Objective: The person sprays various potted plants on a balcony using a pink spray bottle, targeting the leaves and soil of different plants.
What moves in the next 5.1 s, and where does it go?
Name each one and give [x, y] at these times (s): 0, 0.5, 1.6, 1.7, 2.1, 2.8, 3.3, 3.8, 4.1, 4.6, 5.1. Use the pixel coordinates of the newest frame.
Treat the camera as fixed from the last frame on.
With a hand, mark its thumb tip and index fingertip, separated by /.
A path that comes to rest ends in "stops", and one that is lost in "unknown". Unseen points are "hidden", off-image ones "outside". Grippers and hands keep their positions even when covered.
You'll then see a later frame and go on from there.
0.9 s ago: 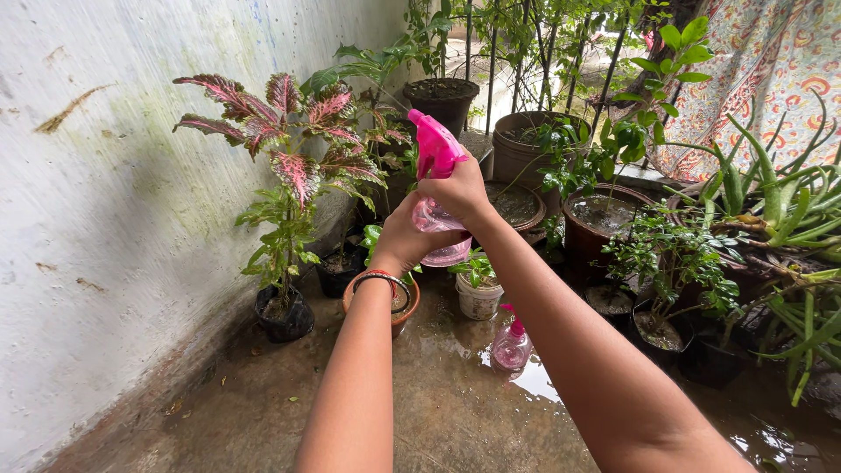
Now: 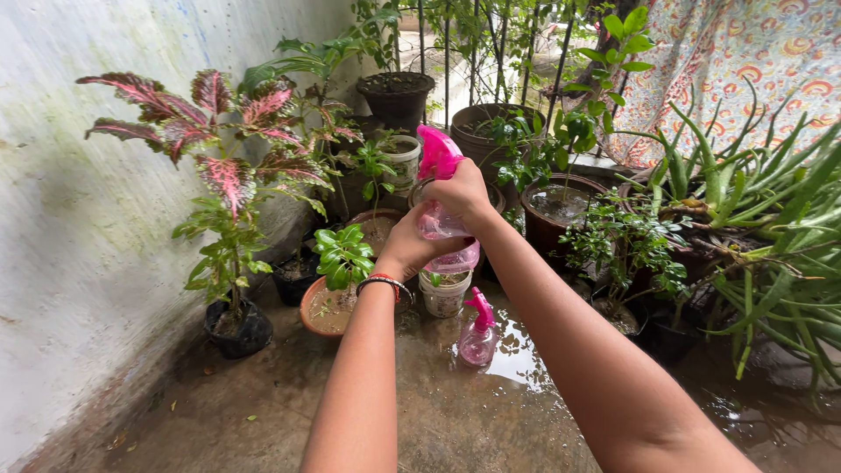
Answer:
pink spray bottle: [444, 200] [478, 206] [442, 211] [434, 213] [384, 212] [289, 209] [274, 206] [276, 206] [281, 205] [299, 211] [339, 220]
left hand: [466, 246]/[442, 201] [495, 252]/[470, 209] [461, 256]/[445, 213] [452, 259]/[433, 213] [413, 256]/[392, 206] [329, 253]/[311, 201] [319, 248]/[305, 193] [325, 249]/[311, 197] [330, 247]/[315, 202] [348, 253]/[326, 196] [380, 260]/[359, 205]
right hand: [429, 192]/[434, 183] [461, 200]/[463, 193] [426, 205]/[428, 200] [419, 204]/[422, 199] [367, 203]/[365, 188] [270, 206]/[263, 170] [270, 192]/[251, 159] [279, 189]/[261, 158] [283, 190]/[266, 159] [293, 195]/[289, 177] [330, 205]/[326, 188]

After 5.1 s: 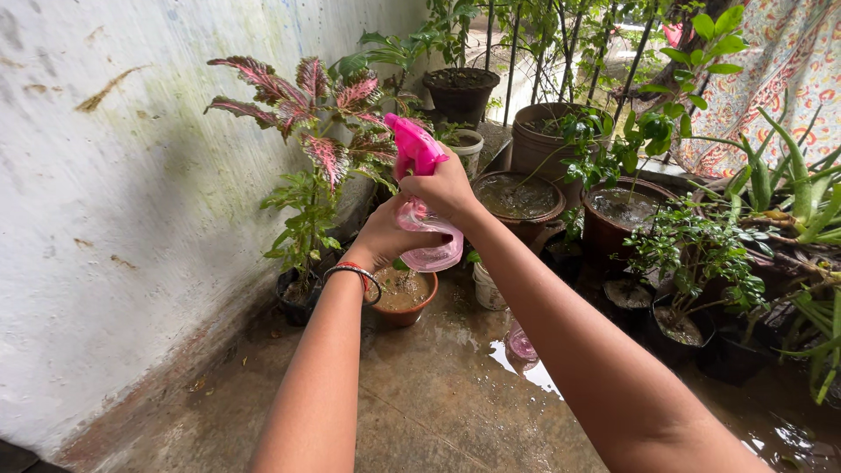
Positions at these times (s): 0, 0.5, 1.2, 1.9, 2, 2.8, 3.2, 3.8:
pink spray bottle: [423, 194] [442, 203] [450, 228] [469, 296] [470, 303] [471, 321] stops
left hand: [443, 242]/[426, 189] [454, 246]/[443, 201] [458, 270]/[450, 237] [459, 325]/[446, 301] [461, 336]/[448, 311] [472, 358]/[468, 340] [446, 346]/[448, 321] [467, 232]/[443, 200]
right hand: [403, 185]/[401, 169] [421, 191]/[415, 177] [436, 241]/[436, 218] [460, 314]/[467, 295] [460, 324]/[467, 306] [470, 342]/[470, 329] [489, 333]/[479, 313] [492, 208]/[499, 180]

